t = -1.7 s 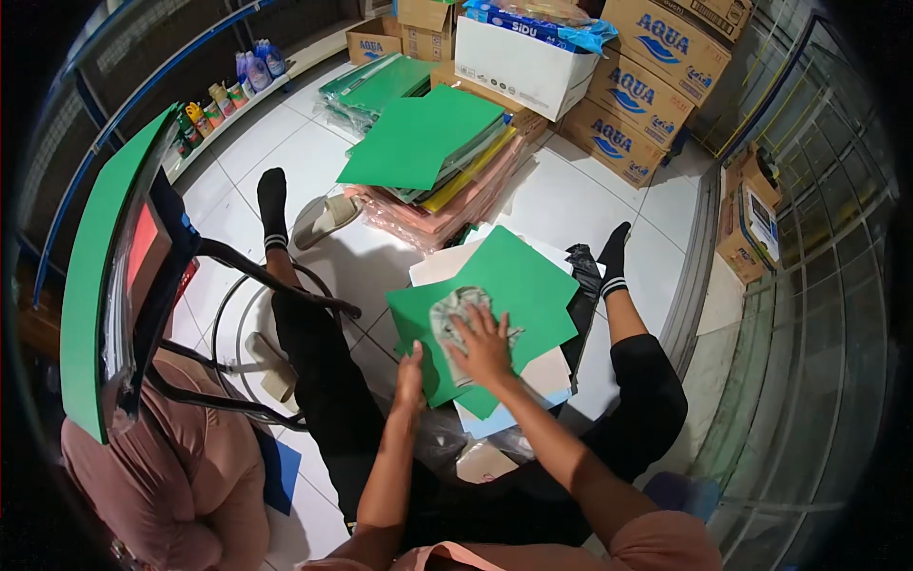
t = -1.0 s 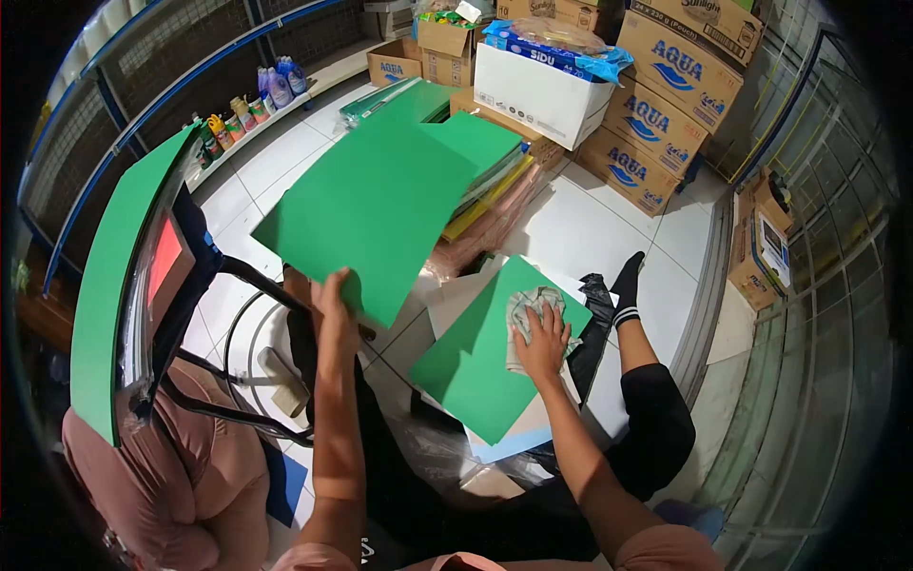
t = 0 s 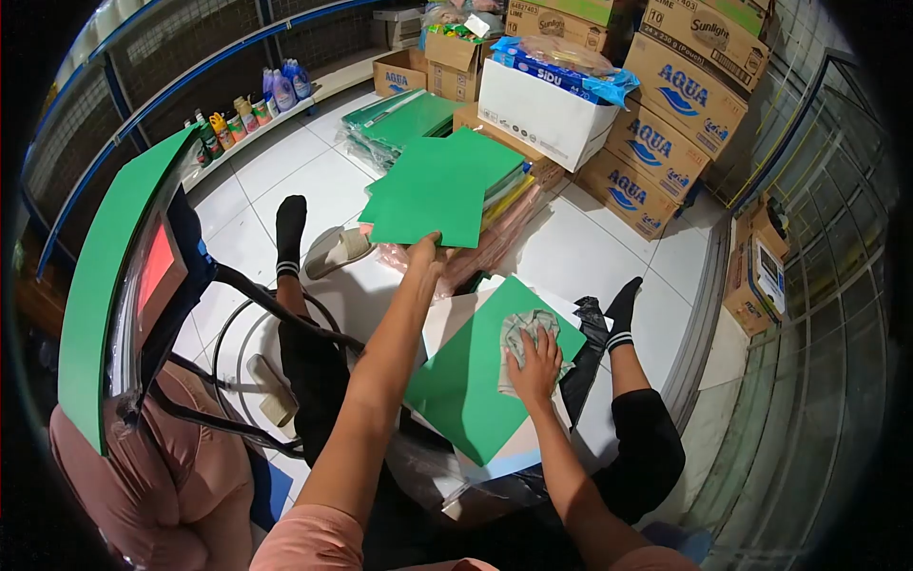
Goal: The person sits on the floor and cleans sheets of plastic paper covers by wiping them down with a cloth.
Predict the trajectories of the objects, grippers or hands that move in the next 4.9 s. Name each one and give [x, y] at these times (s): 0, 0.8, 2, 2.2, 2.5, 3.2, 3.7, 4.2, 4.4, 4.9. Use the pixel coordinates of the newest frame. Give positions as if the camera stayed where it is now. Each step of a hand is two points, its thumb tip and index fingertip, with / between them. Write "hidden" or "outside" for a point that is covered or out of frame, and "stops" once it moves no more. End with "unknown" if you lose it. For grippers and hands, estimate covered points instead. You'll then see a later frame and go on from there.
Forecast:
grey cleaning cloth: [529, 345] [528, 346] [477, 389] [474, 389] [475, 388] [489, 370] [450, 369] [545, 312] [539, 360] [468, 352]
left hand: [435, 234]/[433, 231] [431, 297]/[425, 290] [423, 387]/[401, 378] [423, 389]/[405, 376] [424, 391]/[406, 377] [415, 381]/[410, 381] [416, 378]/[414, 379] [411, 378]/[417, 384] [404, 378]/[419, 382] [399, 377]/[417, 378]
right hand: [508, 354]/[523, 333] [510, 353]/[524, 332] [453, 404]/[465, 380] [454, 404]/[465, 380] [454, 405]/[465, 381] [473, 383]/[483, 358] [438, 384]/[441, 358] [523, 321]/[536, 302] [519, 371]/[531, 348] [455, 368]/[459, 342]

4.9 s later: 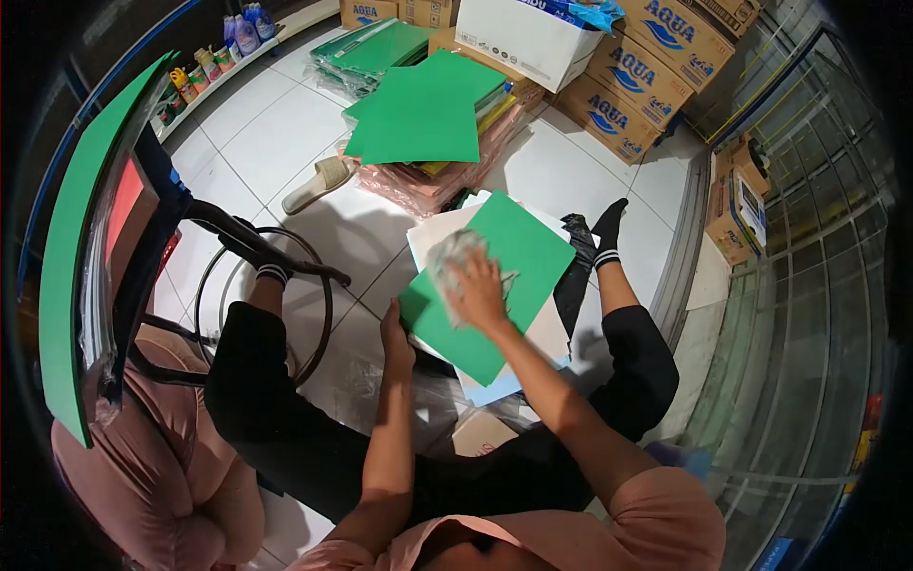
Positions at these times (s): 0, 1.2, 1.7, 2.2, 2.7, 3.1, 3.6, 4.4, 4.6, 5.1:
grey cleaning cloth: [461, 270] [461, 299] [509, 221] [483, 312] [510, 220] [416, 295] [531, 272] [535, 235] [511, 288] [512, 245]
green cover sheet: [488, 287] [490, 281] [469, 285] stops
left hand: [392, 302]/[410, 301] [418, 297]/[432, 291] [408, 304]/[426, 303] [405, 301]/[428, 292] [400, 303]/[423, 295] [388, 303]/[413, 290] [404, 302]/[427, 295] [401, 304]/[427, 297] stops
right hand: [449, 287]/[451, 259] [450, 312]/[453, 285] [491, 226]/[502, 207] [469, 325]/[478, 295] [487, 228]/[497, 207] [411, 319]/[409, 295] [510, 283]/[522, 259] [514, 244]/[529, 225] [491, 303]/[502, 277] [489, 257]/[499, 234]

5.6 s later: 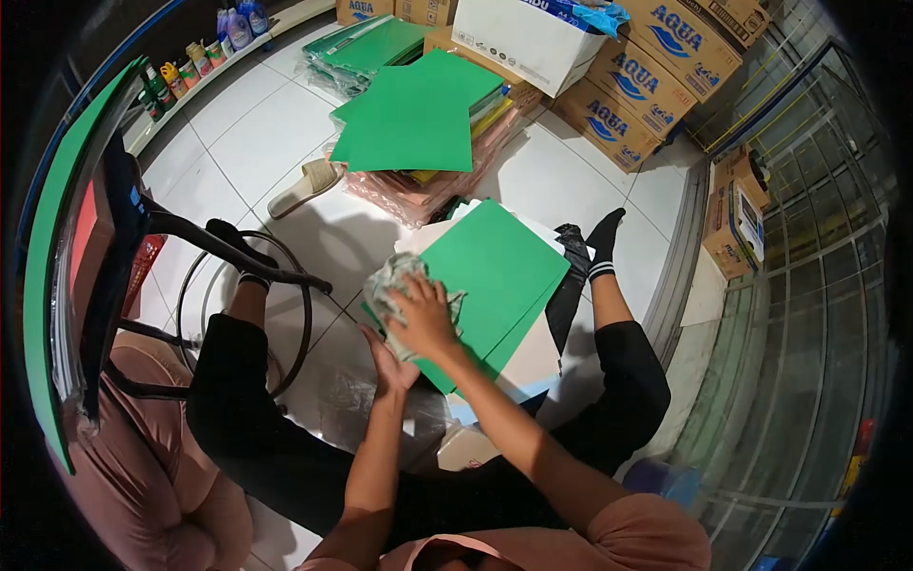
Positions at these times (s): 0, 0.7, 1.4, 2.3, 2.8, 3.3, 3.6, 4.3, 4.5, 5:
grey cleaning cloth: [404, 297] [528, 277] [470, 261] [526, 292] [632, 255] [494, 288] [469, 310] [503, 298] [427, 330] [418, 273]
left hand: [367, 321]/[401, 304] [382, 320]/[407, 310] [372, 322]/[404, 307] [409, 319]/[418, 311] [436, 335]/[445, 322] [390, 322]/[396, 303] [392, 319]/[423, 308] [382, 323]/[417, 311] [381, 325]/[417, 308] [394, 319]/[423, 316]
right hand: [394, 314]/[394, 286] [503, 288]/[518, 262] [448, 276]/[457, 248] [513, 308]/[517, 281] [637, 244]/[649, 238] [481, 302]/[486, 276] [455, 324]/[460, 297] [481, 311]/[490, 286] [412, 344]/[418, 318] [398, 290]/[403, 268]

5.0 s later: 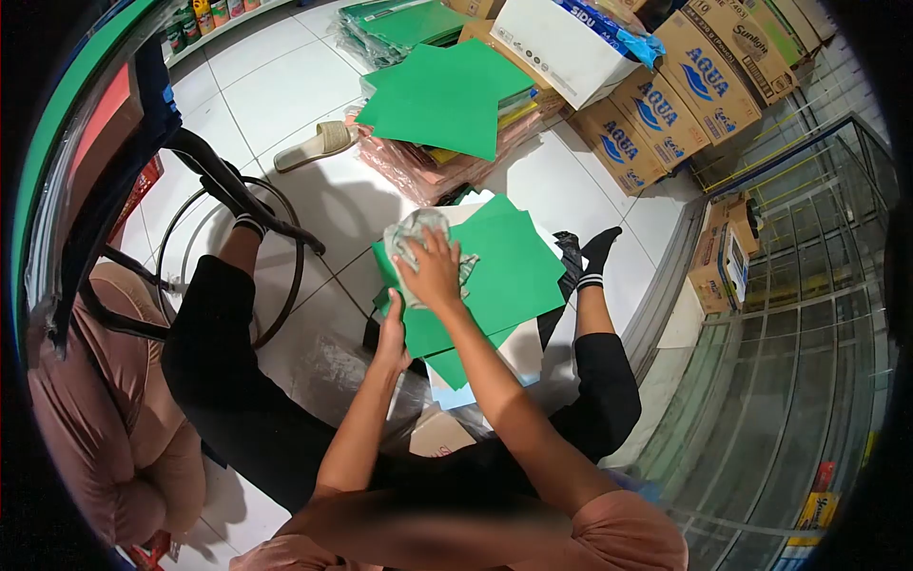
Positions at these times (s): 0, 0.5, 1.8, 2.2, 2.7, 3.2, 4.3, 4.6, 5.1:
grey cleaning cloth: [422, 250] [521, 245] [441, 290] [526, 288] [409, 273] [509, 297] [519, 307] [453, 300] [488, 254]
left hand: [392, 291]/[419, 293] [394, 294]/[416, 298] [391, 288]/[421, 285] [394, 291]/[418, 291] [366, 286]/[404, 278] [394, 287]/[418, 288] [389, 288]/[413, 286] [391, 285]/[417, 283] [382, 289]/[409, 284]
right hand: [399, 263]/[408, 242] [498, 246]/[512, 229] [421, 301]/[435, 275] [502, 291]/[519, 272] [394, 287]/[398, 266] [485, 307]/[497, 284] [496, 313]/[513, 291] [437, 311]/[452, 281] [464, 248]/[489, 232]

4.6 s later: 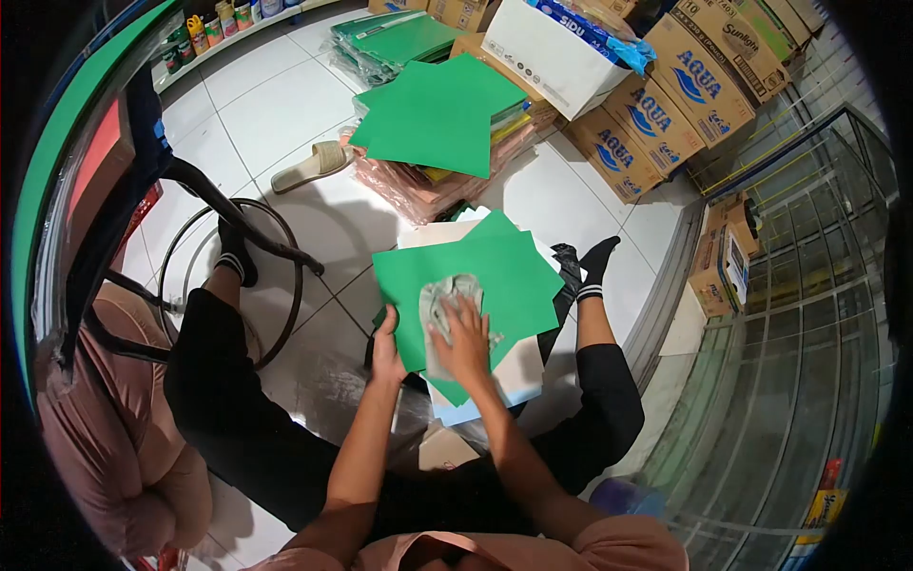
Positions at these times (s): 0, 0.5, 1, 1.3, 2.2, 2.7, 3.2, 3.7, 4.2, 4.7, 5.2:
grey cleaning cloth: [452, 318] [486, 270] [430, 328] [517, 307] [526, 287] [422, 311] [457, 276] [404, 334] [515, 306] [475, 266] [504, 326]
left hand: [389, 305]/[415, 302] [381, 309]/[407, 303] [373, 311]/[403, 302] [390, 308]/[415, 306] [388, 309]/[414, 308] [373, 305]/[404, 301] [377, 307]/[404, 301] [360, 312]/[389, 297] [385, 306]/[407, 306] stops
right hand: [436, 330]/[450, 299] [461, 266]/[486, 249] [414, 342]/[422, 310] [492, 307]/[513, 284] [507, 284]/[527, 266] [407, 317]/[416, 287] [435, 274]/[445, 254] [391, 349]/[388, 324] [493, 305]/[511, 284] [454, 264]/[468, 243] [483, 326]/[502, 304]

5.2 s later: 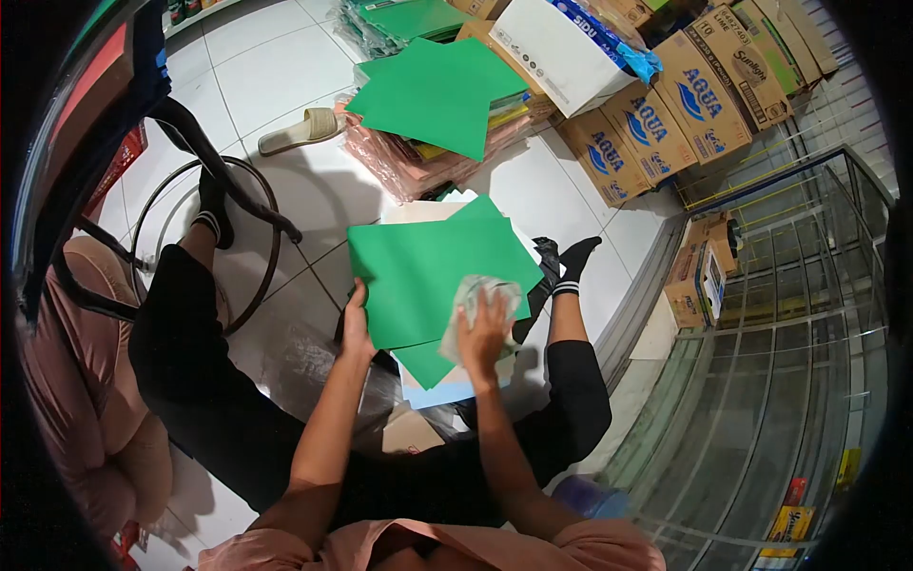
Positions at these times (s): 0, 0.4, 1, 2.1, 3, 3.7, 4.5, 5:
grey cleaning cloth: [481, 313] [436, 285] [482, 288] [516, 302] [446, 320] [422, 324] [494, 283] [413, 287]
green cover sheet: [439, 283] [438, 281] [437, 281] [455, 261] [460, 324] [464, 322] [445, 312] [438, 309]
left hand: [358, 280]/[382, 282] [353, 279]/[380, 279] [357, 282]/[381, 282] [390, 282]/[397, 265] [384, 340]/[401, 317] [374, 316]/[396, 302] [375, 324]/[381, 318] [365, 319]/[375, 318]
right hand: [459, 310]/[480, 290] [412, 285]/[428, 260] [463, 284]/[484, 263] [511, 299]/[522, 287] [436, 320]/[442, 299] [404, 325]/[411, 300] [470, 280]/[486, 262] [394, 292]/[401, 268]

